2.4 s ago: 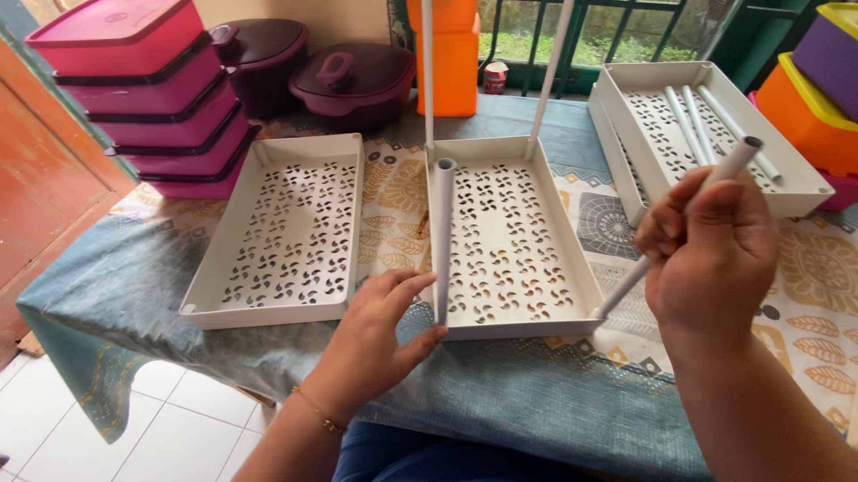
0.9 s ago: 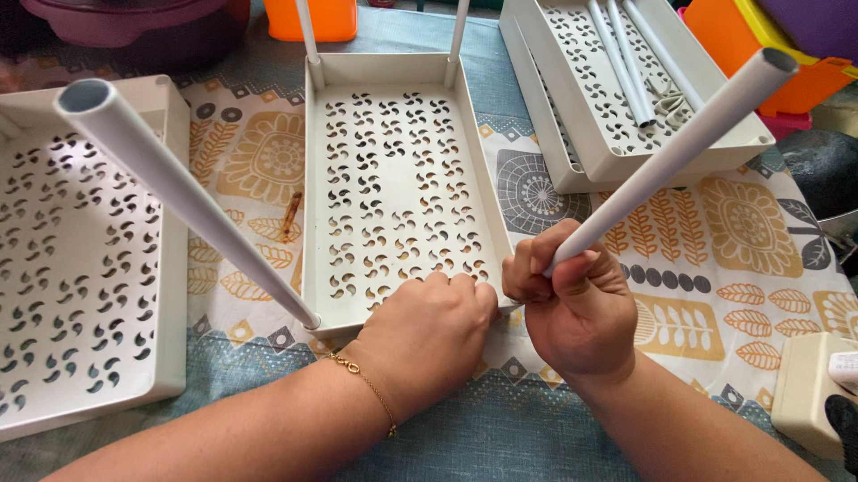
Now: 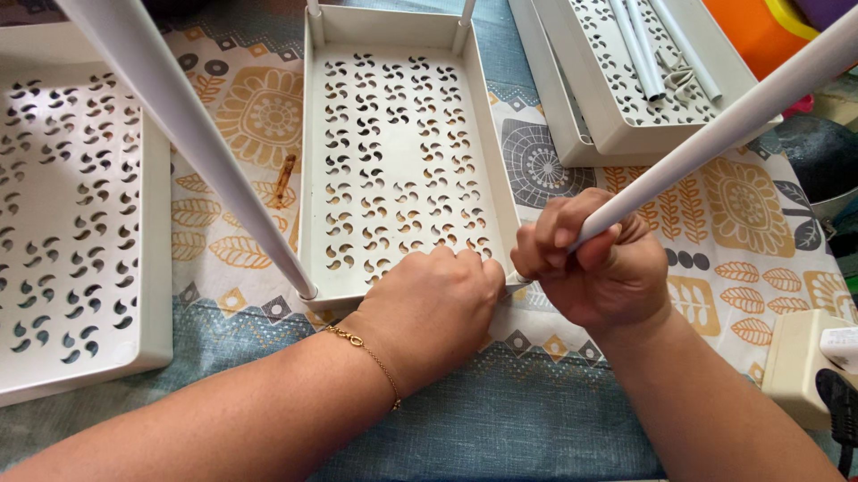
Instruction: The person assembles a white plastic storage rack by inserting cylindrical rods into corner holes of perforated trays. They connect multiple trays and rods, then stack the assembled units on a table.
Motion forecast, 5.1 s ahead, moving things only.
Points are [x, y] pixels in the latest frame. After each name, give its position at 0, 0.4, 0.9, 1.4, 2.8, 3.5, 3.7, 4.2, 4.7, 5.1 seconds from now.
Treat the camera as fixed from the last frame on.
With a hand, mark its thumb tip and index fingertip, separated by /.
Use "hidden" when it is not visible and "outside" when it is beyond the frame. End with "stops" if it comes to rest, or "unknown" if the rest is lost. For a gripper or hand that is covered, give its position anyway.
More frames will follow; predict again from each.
white perforated plastic tray: [399, 154] [393, 154] [382, 154] [388, 149] [405, 151] [387, 145] [390, 151] [398, 150] [403, 148] [407, 144]
white cylindrical rod: [670, 170] [652, 160] [642, 149] [639, 140] [653, 161] [642, 140] [647, 144] [645, 154] [653, 163] [673, 152]
left hand: [486, 300]/[473, 296] [481, 291]/[472, 288] [479, 292]/[471, 286] [483, 282]/[475, 278] [484, 286]/[478, 284] [485, 268]/[477, 270] [486, 276]/[478, 275] [484, 278]/[475, 279] [480, 288]/[474, 287] [481, 286]/[474, 286]
right hand: [611, 243]/[570, 247] [601, 226]/[554, 217] [598, 208]/[566, 242] [578, 192]/[560, 199] [613, 219]/[569, 249] [590, 210]/[558, 203] [589, 204]/[556, 222] [605, 220]/[567, 218] [623, 221]/[575, 249] [632, 198]/[590, 246]

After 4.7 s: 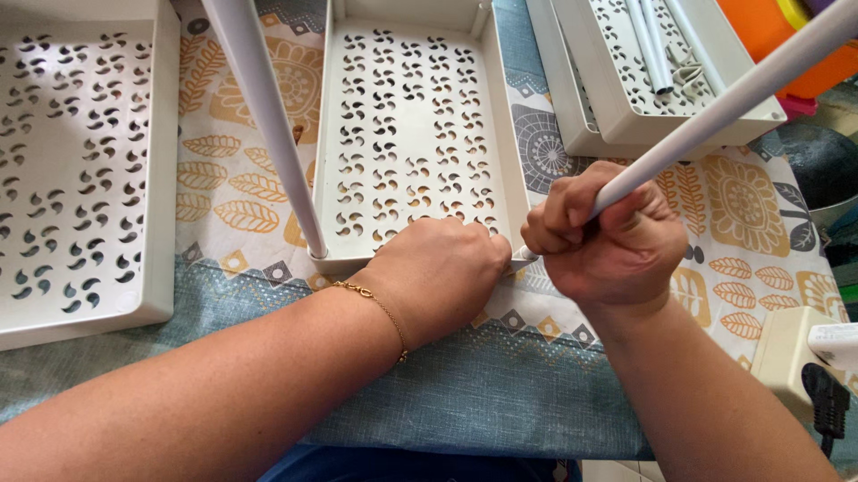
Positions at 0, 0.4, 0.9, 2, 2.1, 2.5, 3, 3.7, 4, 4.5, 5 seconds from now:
white perforated plastic tray: [414, 127] [419, 123] [394, 120] [414, 128] [414, 130] [429, 142] [426, 146] [426, 146] [426, 146] [426, 146] [461, 159]
white cylindrical rod: [670, 147] [692, 136] [637, 125] [766, 92] [749, 92] [708, 61] [602, 87] outside [133, 177] hidden hidden
left hand: [484, 271]/[478, 271] [485, 269]/[478, 269] [490, 249]/[475, 252] [479, 267]/[471, 264] [477, 270]/[470, 264] [473, 289]/[474, 281] [516, 271]/[499, 240] outside/[4, 169] [142, 239]/[136, 243] [201, 236]/[190, 214] [401, 313]/[403, 269]
right hand: [635, 205]/[583, 234] [647, 182]/[599, 231] [587, 173]/[559, 170] [790, 107]/[700, 157] [767, 109]/[683, 157] [675, 129]/[631, 146] [529, 219]/[511, 190] [513, 222]/[508, 203] [511, 228]/[506, 208] [524, 225]/[512, 204] [563, 205]/[554, 183]

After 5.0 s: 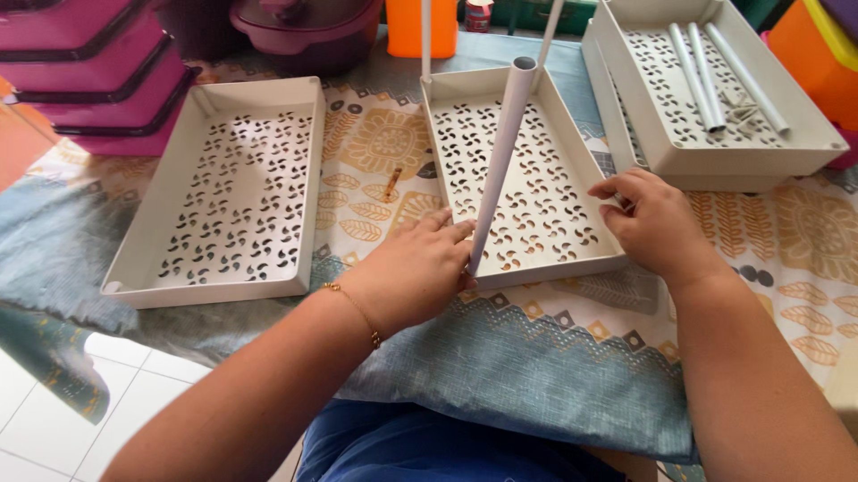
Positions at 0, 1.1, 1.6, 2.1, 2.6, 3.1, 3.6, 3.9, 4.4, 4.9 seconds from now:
white perforated plastic tray: [516, 178] [520, 161] [512, 155] [508, 158] [515, 157] [515, 156] [517, 159] [517, 160] [518, 162] [534, 163]
white cylindrical rod: [499, 167] [622, 171] [613, 167] [610, 174] [606, 171] [616, 171] [618, 172] [617, 170] [623, 165] [530, 151]
left hand: [468, 282]/[470, 252] [513, 293]/[506, 270] [511, 289]/[506, 268] [507, 291]/[505, 269] [504, 290]/[503, 270] [503, 290]/[499, 271] [506, 294]/[507, 266] [503, 294]/[502, 269] [499, 289]/[499, 270] [509, 249]/[529, 236]
right hand: [602, 208]/[594, 191] [604, 196]/[552, 225] [534, 221]/[536, 214] [512, 239]/[513, 226] [517, 231]/[506, 189] [518, 245]/[508, 238] [508, 259]/[514, 242] [517, 250]/[503, 219] [513, 258]/[502, 214] [534, 264]/[527, 255]

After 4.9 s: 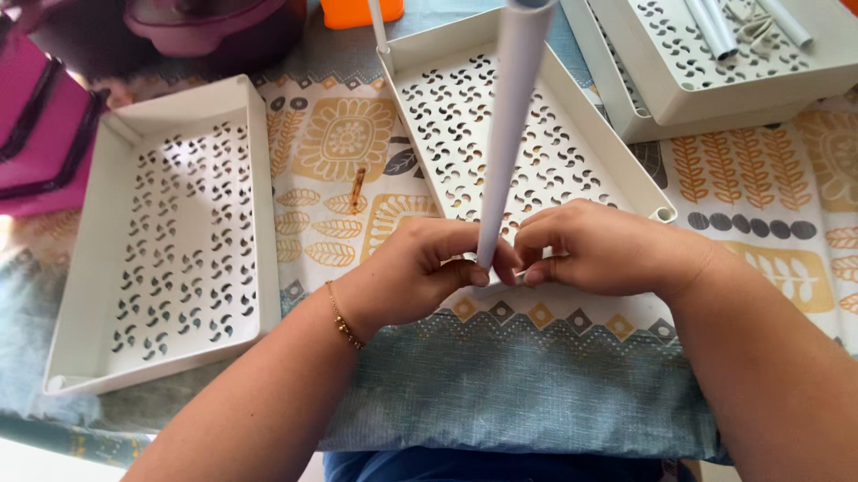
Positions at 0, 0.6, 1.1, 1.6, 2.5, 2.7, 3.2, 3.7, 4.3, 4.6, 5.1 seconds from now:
white perforated plastic tray: [516, 147] [556, 138] [550, 145] [529, 142] [528, 160] [529, 170] [528, 175] [455, 144] [441, 116] [483, 109] [463, 135]
white cylindrical rod: [505, 141] [442, 143] [366, 87] [176, 69] hidden hidden hidden hidden hidden hidden hidden
white cylindrical rod: [377, 23] [377, 23] [377, 23] [377, 23] [377, 23] [377, 23] [377, 23] [183, 45] [238, 101] [499, 91] [607, 107]
left hand: [490, 278]/[512, 261] [500, 270]/[519, 250] [474, 225]/[471, 198] [230, 191]/[216, 161] [254, 230]/[238, 222] [284, 231]/[254, 201] [296, 76]/outside [238, 100]/[231, 91] [294, 166]/[294, 152] [485, 259]/[508, 175] [512, 257]/[507, 256]
right hand: [525, 284]/[516, 272] [537, 275]/[540, 265] [535, 283]/[547, 269] [530, 277]/[537, 265] [552, 282]/[510, 279] [556, 285]/[527, 300] [588, 296]/[553, 308] [620, 161]/[611, 134] [566, 182]/[572, 112] [574, 180]/[548, 141] [550, 214]/[548, 185]

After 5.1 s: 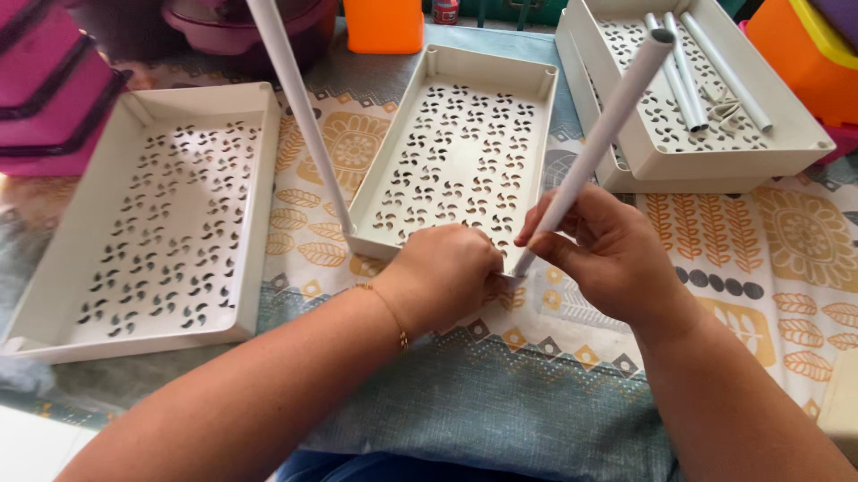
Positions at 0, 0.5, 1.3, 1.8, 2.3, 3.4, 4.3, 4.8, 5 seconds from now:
white perforated plastic tray: [459, 161] [442, 153] [462, 155] [471, 165] [471, 165] [473, 183] [463, 158] [466, 163] [465, 165]
white cylindrical rod: [590, 154] [625, 158] [672, 173] [629, 135] outside hidden [237, 210] stops
white cylindrical rod: [303, 114] [303, 114] [303, 114] [303, 114] [303, 114] [303, 114] [645, 163] [645, 175] [644, 172]
left hand: [492, 281]/[488, 280] [505, 269]/[496, 269] [511, 284]/[496, 276] [511, 275]/[521, 239] [276, 140]/[262, 97] [329, 242]/[317, 211] [520, 307]/[517, 289] [521, 308]/[513, 295] [525, 308]/[520, 288]
right hand: [532, 242]/[532, 215] [576, 204]/[553, 208] [674, 179]/[636, 199] [559, 222]/[565, 187] [550, 226]/[543, 208] [576, 271]/[545, 265] [567, 243]/[543, 249] [573, 225]/[555, 261] [590, 241]/[555, 236]

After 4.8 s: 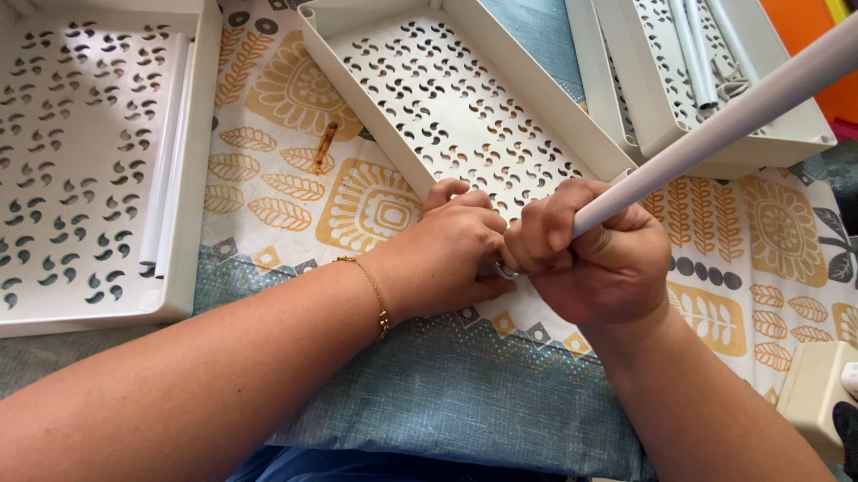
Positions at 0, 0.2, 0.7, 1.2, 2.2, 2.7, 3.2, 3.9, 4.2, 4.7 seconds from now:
white perforated plastic tray: [463, 123] [462, 126] [458, 124] [461, 129] [515, 125] [540, 124] stops
white cylindrical rod: [677, 158] [681, 156] [681, 140] [663, 140] [539, 140] [514, 131] [522, 126] [526, 131] stops
left hand: [505, 292]/[498, 278] [509, 293]/[506, 271] [500, 294]/[502, 270] [493, 296]/[491, 283] [518, 249]/[531, 246] [525, 246]/[543, 217] [522, 246]/[528, 233] [521, 255]/[528, 242] [516, 255]/[551, 237] [516, 255]/[525, 241]
right hand: [592, 211]/[563, 251] [615, 233]/[569, 222] [604, 221]/[551, 251] [593, 225]/[547, 267] [541, 262]/[518, 256] [533, 259]/[523, 252] [534, 260]/[518, 255] [528, 261]/[517, 253] stops

